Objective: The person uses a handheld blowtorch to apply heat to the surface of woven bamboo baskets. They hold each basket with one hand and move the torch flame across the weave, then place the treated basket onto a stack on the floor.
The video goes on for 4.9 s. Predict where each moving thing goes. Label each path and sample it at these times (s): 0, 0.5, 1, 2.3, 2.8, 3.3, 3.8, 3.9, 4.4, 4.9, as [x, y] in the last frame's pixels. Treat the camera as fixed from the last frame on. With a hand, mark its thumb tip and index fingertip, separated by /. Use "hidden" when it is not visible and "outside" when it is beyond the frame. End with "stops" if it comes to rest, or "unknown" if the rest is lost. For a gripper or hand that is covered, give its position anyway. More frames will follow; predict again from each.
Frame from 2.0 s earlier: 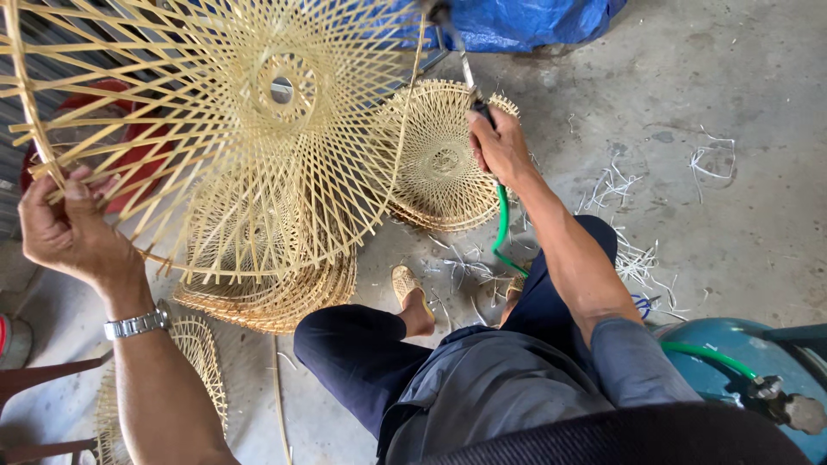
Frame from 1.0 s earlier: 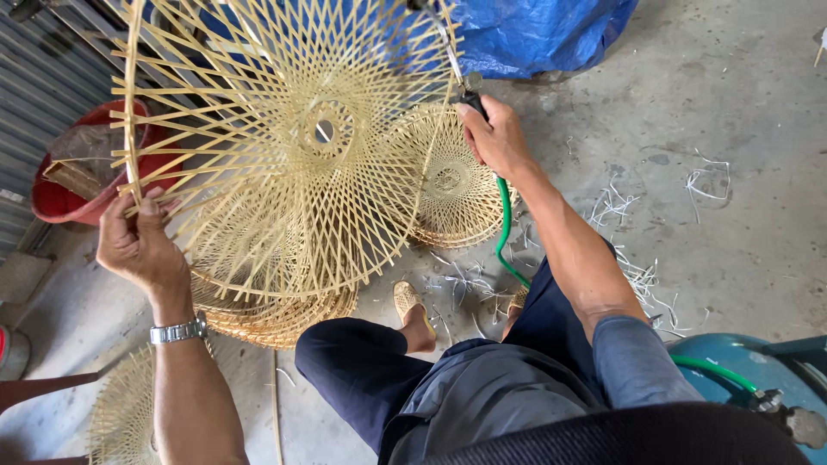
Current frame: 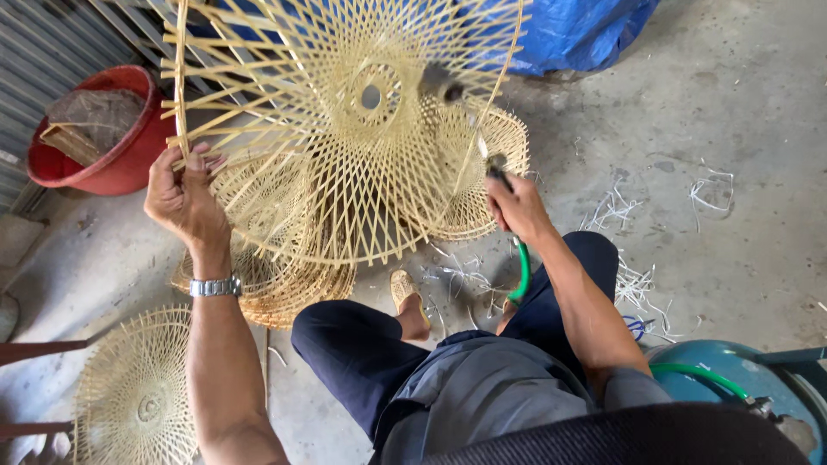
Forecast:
gas blowtorch with green hose: [476, 132] [456, 94] [391, 144] [448, 177] [432, 183] [454, 167] [440, 184] [438, 183] [440, 177] [450, 181]
woven bamboo basket: [359, 98] [367, 98] [362, 86] [309, 104] [257, 131] [199, 191] [152, 229] [148, 237] [162, 242] [235, 237]
left hand: [193, 154]/[187, 145] [210, 162]/[205, 153] [218, 146]/[216, 137] [158, 182]/[151, 174] [146, 210]/[139, 203] [119, 259]/[107, 253] [125, 306]/[115, 302] [125, 313]/[115, 308] [126, 341]/[122, 337] [275, 293]/[240, 297]
right hand: [486, 182]/[491, 201] [459, 149]/[461, 161] [435, 212]/[439, 220] [478, 222]/[485, 235] [469, 230]/[477, 240] [476, 215]/[486, 232] [468, 225]/[475, 237] [464, 224]/[473, 236] [467, 218]/[476, 229] [480, 220]/[485, 229]

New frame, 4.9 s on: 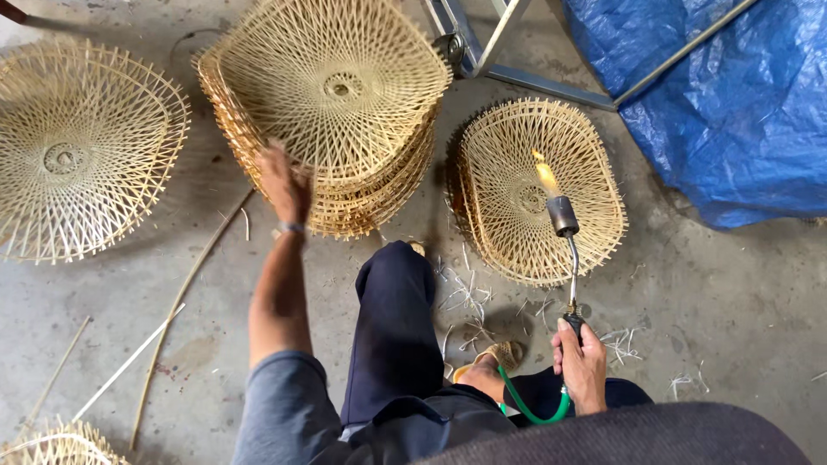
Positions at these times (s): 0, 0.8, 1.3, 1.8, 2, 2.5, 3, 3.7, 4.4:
gas blowtorch with green hose: [572, 264] [585, 267] [578, 259] [579, 264] [575, 261] [576, 270] [597, 278] [607, 254] [594, 219]
woven bamboo basket: [336, 88] [337, 87] [332, 81] [339, 74] [336, 76] [338, 83] [387, 99] stops
woven bamboo basket: [539, 192] [539, 192] [539, 192] [539, 192] [539, 192] [539, 192] [539, 192] [539, 192] [503, 153]
left hand: [306, 163]/[273, 135] [360, 184]/[352, 173] [348, 184]/[333, 172] [348, 174]/[334, 163] [349, 189]/[335, 171] [343, 194]/[333, 181] [409, 196]/[413, 176] [494, 267]/[500, 254] [499, 261]/[512, 236]
right hand: [562, 323]/[557, 332] [574, 325]/[569, 332] [570, 320]/[564, 327] [567, 321]/[561, 327] [564, 320]/[559, 327] [561, 326]/[556, 336] [576, 324]/[570, 333] [587, 282]/[584, 282] [576, 275]/[575, 271]

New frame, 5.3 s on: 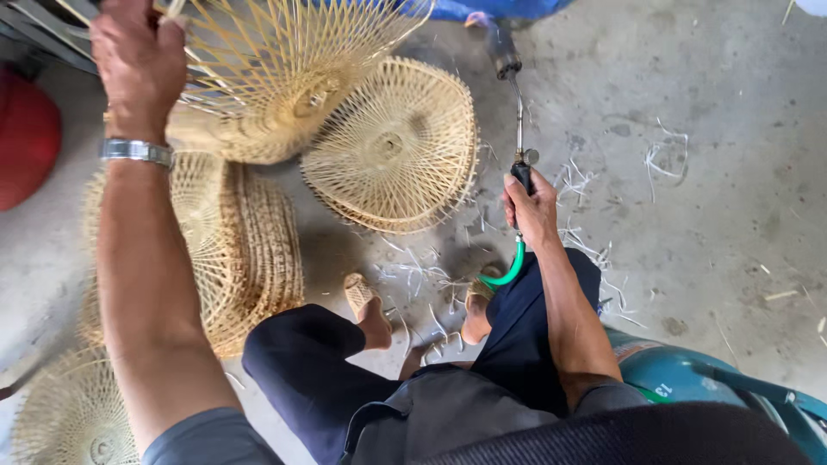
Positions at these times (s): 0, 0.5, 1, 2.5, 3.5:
gas blowtorch with green hose: [519, 116] [414, 132] [398, 131] [419, 99] [384, 123]
woven bamboo basket: [297, 71] [271, 148] [266, 155] [270, 139] [291, 135]
left hand: [176, 33]/[161, 16] [83, 113]/[77, 102] [57, 142]/[50, 135] [62, 170]/[55, 167] [132, 175]/[126, 187]
right hand: [506, 177]/[507, 183] [452, 197]/[463, 193] [438, 193]/[453, 185] [454, 175]/[466, 178] [435, 204]/[448, 200]

